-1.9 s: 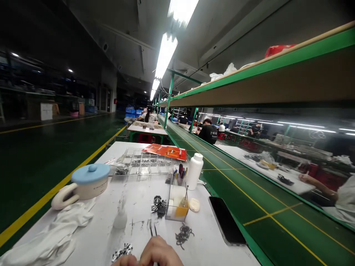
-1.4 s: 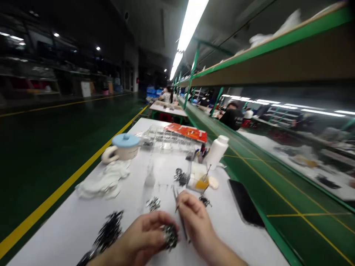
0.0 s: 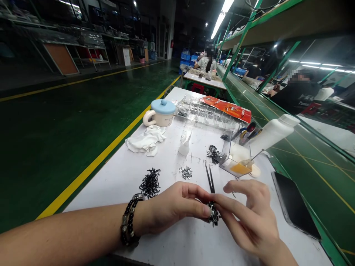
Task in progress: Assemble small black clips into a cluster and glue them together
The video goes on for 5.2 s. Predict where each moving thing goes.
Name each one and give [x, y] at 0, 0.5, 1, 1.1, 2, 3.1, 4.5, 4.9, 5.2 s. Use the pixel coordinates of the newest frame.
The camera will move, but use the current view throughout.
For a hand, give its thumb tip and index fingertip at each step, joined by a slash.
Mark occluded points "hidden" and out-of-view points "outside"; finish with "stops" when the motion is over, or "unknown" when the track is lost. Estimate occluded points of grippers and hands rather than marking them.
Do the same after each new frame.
cluster of black clips: [214, 214] [214, 219] [215, 227] [216, 227] [214, 242] [218, 247] [212, 209] [211, 202] [210, 203]
small black clip: hidden hidden hidden hidden hidden hidden [224, 213] [217, 211] [215, 208]
left hand: [216, 217]/[215, 203] [214, 223]/[216, 209] [213, 235]/[218, 215] [214, 236]/[219, 217] [213, 260]/[215, 232] [216, 252]/[222, 232] [212, 210]/[215, 200] [211, 201]/[214, 193] [212, 202]/[214, 194]
right hand: [225, 202]/[215, 198] [227, 207]/[221, 211] [228, 209]/[222, 213] [229, 210]/[222, 214] [217, 240]/[212, 226] [236, 218]/[227, 209] [236, 211]/[235, 215] [225, 211]/[224, 215] [223, 209]/[224, 215]

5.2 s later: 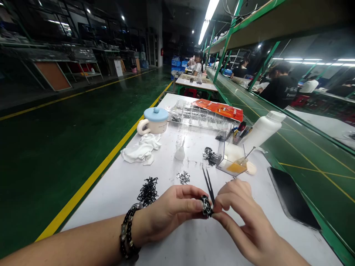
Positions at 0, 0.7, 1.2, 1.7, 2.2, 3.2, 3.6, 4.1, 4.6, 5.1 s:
cluster of black clips: [206, 207] [204, 201] [205, 202] [206, 203] [206, 202] [204, 199] [206, 201] [202, 209] [203, 207] [205, 205]
left hand: [207, 205]/[209, 197] [206, 201]/[206, 194] [205, 199]/[207, 195] [205, 202]/[207, 195] [205, 202]/[206, 195] [206, 194]/[207, 193] [204, 199]/[203, 194] [196, 215]/[214, 208] [197, 208]/[211, 208] [208, 213]/[209, 208]
right hand: [220, 211]/[220, 217] [211, 204]/[212, 211] [212, 210]/[211, 210] [215, 207]/[215, 215] [213, 204]/[213, 213] [209, 208]/[207, 185] [212, 207]/[205, 194] [206, 211]/[198, 202] [207, 206]/[201, 204] [211, 207]/[209, 219]

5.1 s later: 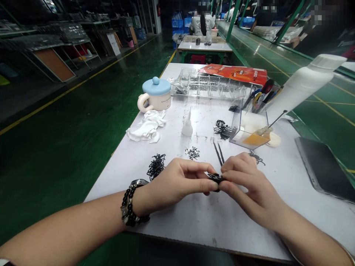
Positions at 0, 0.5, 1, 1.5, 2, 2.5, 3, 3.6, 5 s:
cluster of black clips: [216, 180] [212, 184] [210, 186] [210, 190] stops
small white glue bottle: [187, 127] [187, 127] [188, 129] [264, 144] [263, 174] [263, 175] [263, 175] [262, 175] [192, 126]
left hand: [219, 188]/[220, 182] [213, 187]/[214, 181] [208, 189]/[209, 182] [209, 191]/[211, 189] [210, 191]/[211, 191] [211, 192]/[213, 191] [210, 191]/[212, 191] [210, 192]/[211, 192] [208, 191]/[208, 188]
right hand: [222, 181]/[220, 192] [213, 180]/[220, 196] [183, 134]/[190, 128] [269, 136]/[267, 144] [258, 170]/[263, 179] [256, 171]/[256, 176] [256, 172]/[259, 179] [258, 171]/[261, 178] [194, 131]/[197, 120]

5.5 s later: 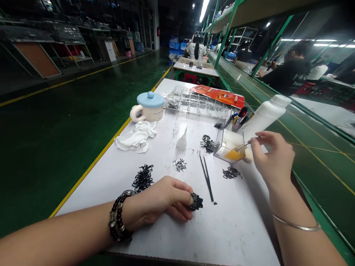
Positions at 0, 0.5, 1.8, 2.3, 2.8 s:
thin black applicator stick: [246, 145] hidden hidden [268, 143] hidden

